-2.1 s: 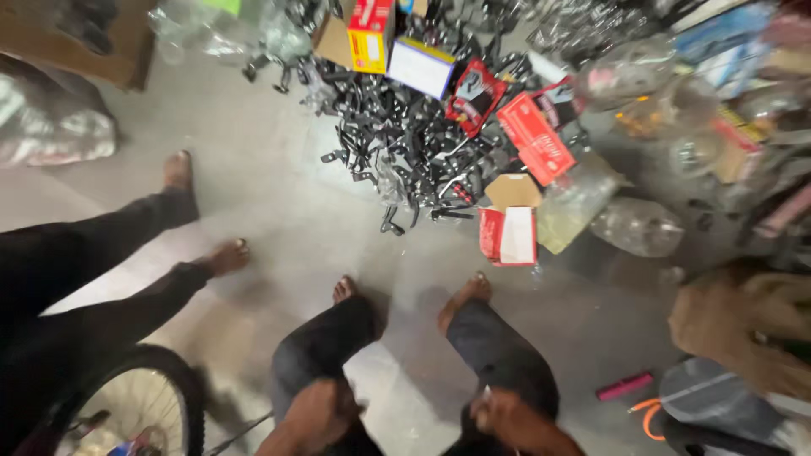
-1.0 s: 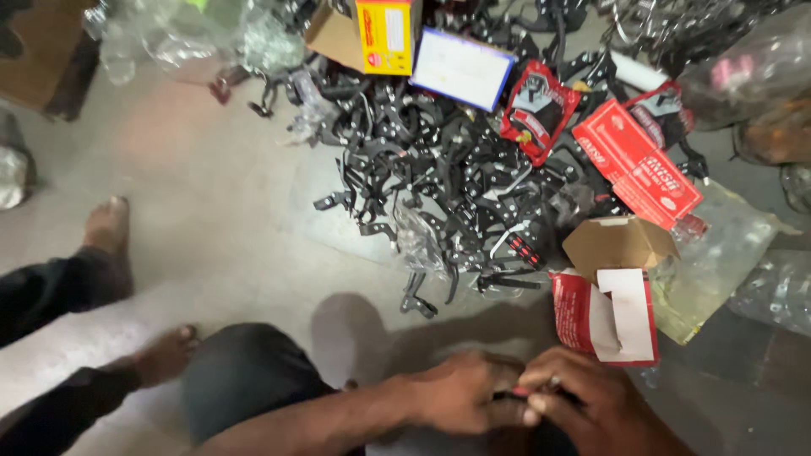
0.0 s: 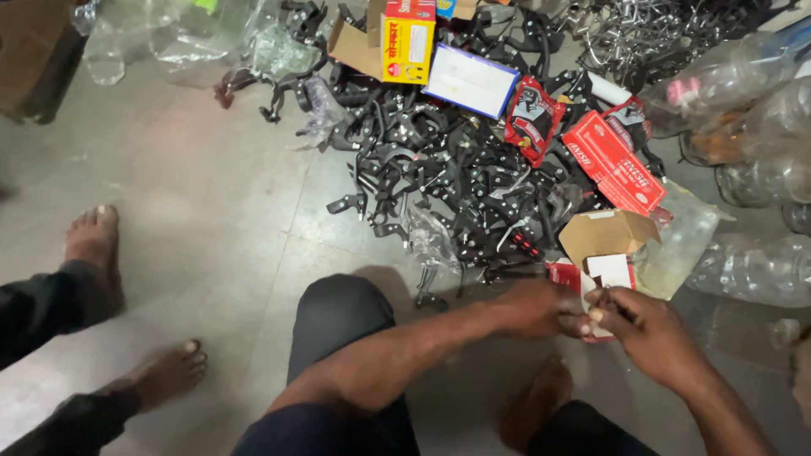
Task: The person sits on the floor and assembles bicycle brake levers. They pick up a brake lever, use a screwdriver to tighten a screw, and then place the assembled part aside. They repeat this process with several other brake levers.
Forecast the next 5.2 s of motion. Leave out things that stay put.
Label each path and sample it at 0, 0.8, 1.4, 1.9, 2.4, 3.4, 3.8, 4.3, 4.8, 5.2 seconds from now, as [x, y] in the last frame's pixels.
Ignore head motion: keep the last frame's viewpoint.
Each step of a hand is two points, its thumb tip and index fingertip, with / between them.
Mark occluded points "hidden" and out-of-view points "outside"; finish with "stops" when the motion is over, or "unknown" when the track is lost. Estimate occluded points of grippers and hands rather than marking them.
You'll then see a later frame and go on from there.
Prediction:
red-handled screwdriver: [601, 301] [577, 229] [542, 254] [510, 224] [515, 253] [528, 248] [537, 250] [541, 252] [532, 258] [542, 262]
red and yellow Sonkar box: [404, 43] [404, 43] [404, 43] [404, 43] [404, 43] [407, 43] [306, 5] [279, 16] stops
white box with blue edges and yellow side: [471, 81] [471, 81] [471, 81] [471, 81] [471, 81] [471, 81] [471, 81] [486, 76] [459, 104] [259, 73]
black brake lever: hidden hidden hidden [292, 149] [324, 144] [248, 184] stops
left hand: [584, 333]/[576, 321] [319, 180]/[326, 182] [311, 114]/[307, 117] [305, 173]/[288, 179] [336, 153]/[335, 130] [445, 78]/[453, 62] [307, 9]/[299, 13] [481, 97]/[505, 57] [450, 119]/[448, 89] [310, 117]/[297, 121]
right hand: [599, 314]/[595, 304] [582, 232]/[585, 214] [545, 258]/[547, 245] [512, 231]/[510, 215] [519, 263]/[517, 245] [527, 264]/[524, 236] [537, 266]/[536, 240] [537, 265]/[539, 244] [532, 273]/[533, 252] [541, 276]/[540, 262]

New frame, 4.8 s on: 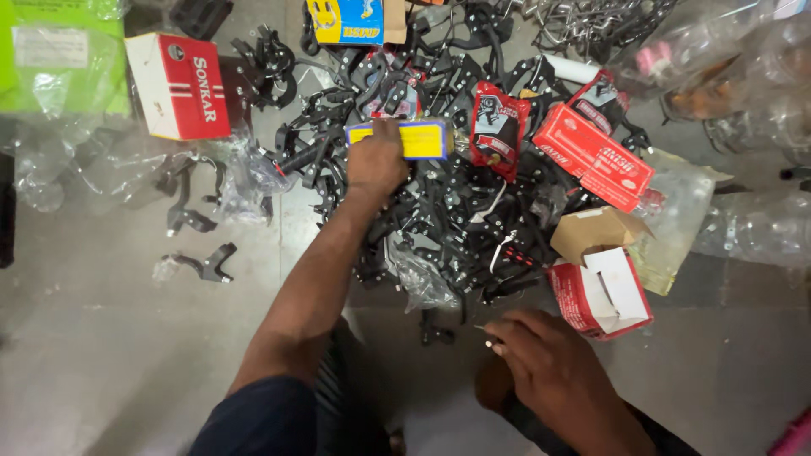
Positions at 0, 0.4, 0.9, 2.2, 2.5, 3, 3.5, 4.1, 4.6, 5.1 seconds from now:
red-handled screwdriver: [497, 334] [506, 343] [554, 328] [653, 337] [678, 374] [673, 374] [678, 371] [687, 383] [678, 379] [643, 334]
blue brake lever with dark housing: hidden hidden hidden hidden hidden [557, 239] [557, 239] [557, 239] [534, 237] [712, 438]
white box with blue edges and yellow side: [399, 139] [178, 164] [173, 200] stops
small crumpled clear plastic bag: [421, 276] [421, 276] [421, 276] [432, 320] stops
left hand: [394, 155]/[384, 125] [245, 198]/[235, 200] [410, 212]/[392, 199] [427, 285]/[434, 280] [492, 276]/[512, 250] [387, 216]/[385, 208] [460, 257]/[459, 246] [398, 232]/[393, 215] [466, 229]/[457, 228] [444, 267]/[454, 271]
right hand: [499, 350]/[497, 329] [507, 359]/[504, 344] [545, 344]/[554, 330] [664, 342]/[671, 337] [683, 379]/[698, 371] [679, 385]/[690, 370] [683, 379]/[696, 364] [695, 399]/[711, 382] [682, 391]/[694, 374] [656, 348]/[665, 337]

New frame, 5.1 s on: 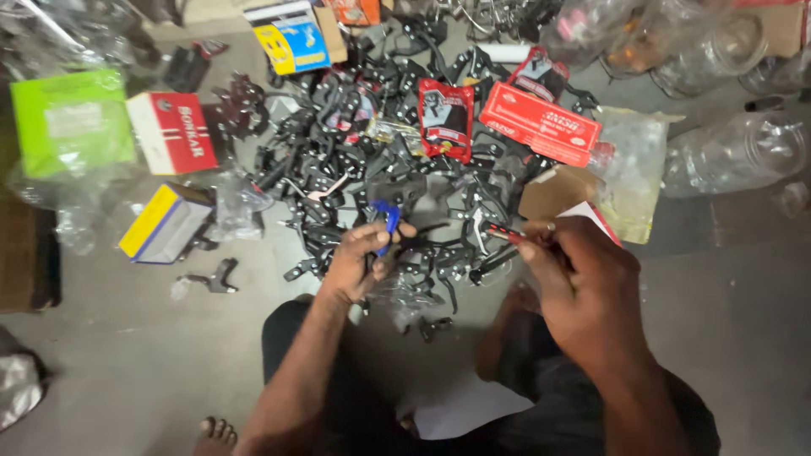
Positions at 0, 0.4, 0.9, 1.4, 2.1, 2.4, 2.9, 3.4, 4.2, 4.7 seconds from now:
red-handled screwdriver: [514, 237] [512, 231] [545, 217] [611, 235] [618, 251] [596, 253] [585, 264] [539, 276] [575, 277] [581, 288]
blue brake lever with dark housing: [390, 215] [370, 412] [456, 455] outside [300, 328] [289, 351] [329, 412] [478, 270] [539, 217] [548, 229]
left hand: [384, 235]/[397, 239] [385, 273]/[400, 278] [415, 280]/[404, 283] [410, 304]/[402, 295] [295, 232]/[305, 238] [296, 237]/[298, 251] [344, 264]/[333, 275] [445, 256]/[440, 251] [391, 322]/[387, 315] [404, 326]/[400, 323]
right hand: [526, 246]/[533, 236] [517, 231]/[524, 222] [554, 215]/[558, 209] [615, 231]/[624, 222] [615, 212]/[624, 209] [600, 209]/[609, 206] [575, 219]/[580, 213] [505, 236]/[516, 212] [554, 220]/[569, 218] [560, 230]/[575, 226]

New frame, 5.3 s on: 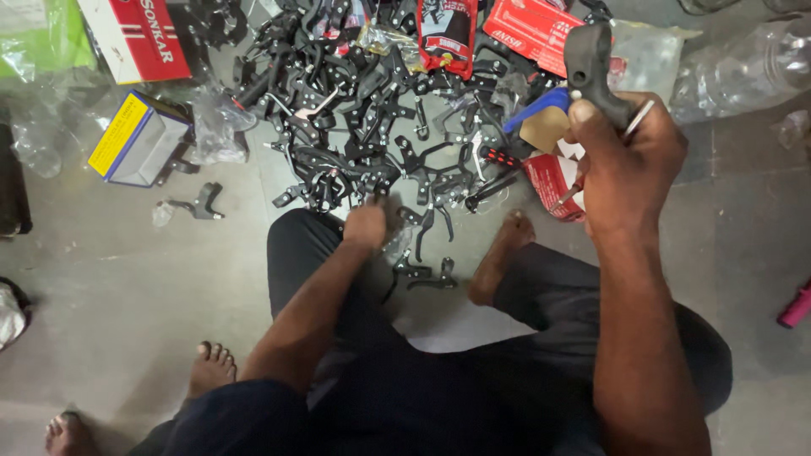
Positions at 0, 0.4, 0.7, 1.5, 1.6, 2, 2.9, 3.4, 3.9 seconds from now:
red-handled screwdriver: [589, 172] [578, 166] [577, 155] [542, 179] [534, 193] [526, 208] [529, 222] [523, 236] [512, 219]
blue brake lever with dark housing: [566, 94] [553, 92] [547, 85] [505, 119] [499, 135] [491, 154] [494, 169] [489, 178] [476, 165]
red and black snack-style packet: [446, 35] [446, 35] [446, 35] [446, 35] [446, 35] [446, 35] [444, 129] stops
yellowish clear packet of parts: [390, 46] [390, 46] [390, 46] [390, 46] [390, 46] [390, 46] [390, 46] [380, 46] [392, 136]
left hand: [386, 215]/[386, 198] [376, 187]/[367, 169] [373, 211]/[371, 212] [389, 201]/[391, 196] [405, 189]/[409, 183] [445, 88]/[442, 96] [429, 141]/[420, 130] [414, 80]/[412, 75] [411, 147]/[409, 141]
right hand: [580, 109]/[593, 109] [566, 106]/[578, 105] [561, 100]/[574, 101] [511, 134]/[538, 126] [497, 152]/[528, 144] [493, 170]/[517, 153] [498, 184]/[515, 169] [496, 193]/[511, 172] [480, 178]/[497, 158]

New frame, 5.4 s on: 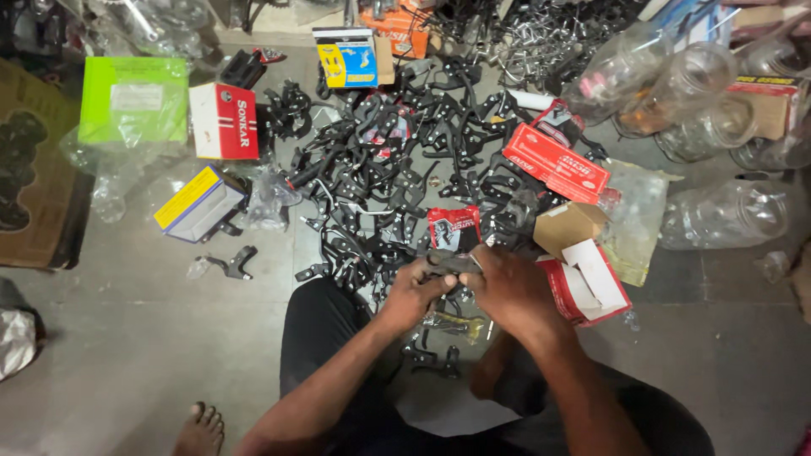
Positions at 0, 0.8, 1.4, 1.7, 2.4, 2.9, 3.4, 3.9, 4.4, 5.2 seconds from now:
red-handled screwdriver: hidden [506, 330] [520, 323] [524, 321] [516, 328] [507, 330] [513, 332] [524, 334] [520, 332] [510, 334]
blue brake lever with dark housing: [451, 265] [449, 303] [462, 303] [463, 303] [447, 303] [453, 310] [459, 305] [468, 300] [473, 308] [470, 309]
left hand: [453, 279]/[458, 270] [426, 269]/[465, 291] [443, 297]/[464, 314] [452, 296]/[459, 323] [474, 340]/[475, 321] [480, 336]/[478, 323] [459, 308]/[469, 318] [463, 318]/[466, 323] [464, 318]/[470, 319] [464, 323]/[469, 317]
right hand: [465, 276]/[478, 264] [481, 296]/[481, 280] [490, 299]/[485, 268] [491, 284]/[499, 263] [478, 283]/[489, 273] [462, 301]/[469, 286] [472, 296]/[485, 283] [477, 302]/[508, 290] [483, 294]/[500, 283] [476, 293]/[500, 285]

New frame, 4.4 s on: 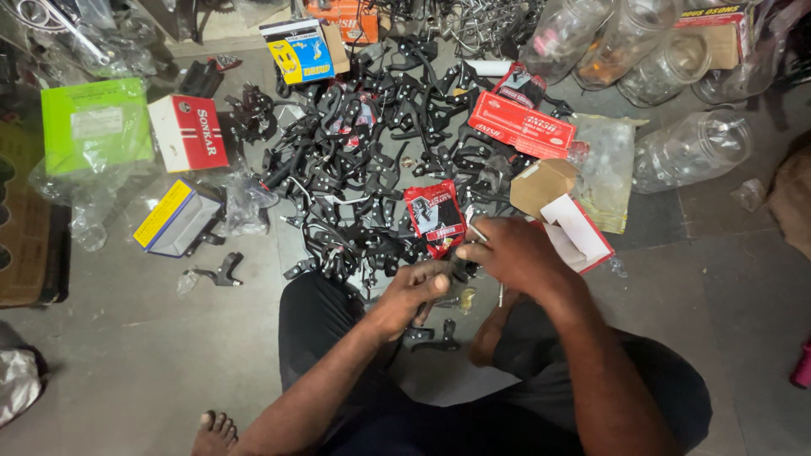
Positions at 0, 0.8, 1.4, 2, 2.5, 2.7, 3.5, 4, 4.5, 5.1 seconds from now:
red-handled screwdriver: [502, 284] [494, 288] [492, 289] [487, 285] [492, 288] [490, 312] hidden hidden hidden hidden
blue brake lever with dark housing: [454, 269] [452, 271] [447, 275] [427, 245] [445, 254] [447, 272] [395, 250] [452, 211] stops
open red and white carton: [561, 220] [561, 220] [561, 220] [561, 220] [561, 220] [561, 220] [554, 224] [600, 255] [618, 235] [618, 235]
left hand: [446, 278]/[454, 281] [447, 284]/[453, 279] [441, 279]/[450, 276] [415, 251]/[420, 246] [432, 251]/[443, 252] [442, 259]/[448, 268] [415, 250]/[405, 249] [475, 214]/[460, 202] [472, 215]/[455, 207] [472, 217]/[455, 206]
right hand: [461, 253]/[477, 241] [456, 255]/[478, 243] [453, 252]/[473, 242] [450, 249]/[465, 237] [462, 257]/[468, 248] [466, 275]/[468, 269] [567, 172]/[571, 160] [636, 192]/[654, 172] [543, 161]/[555, 144] [499, 181]/[520, 141]

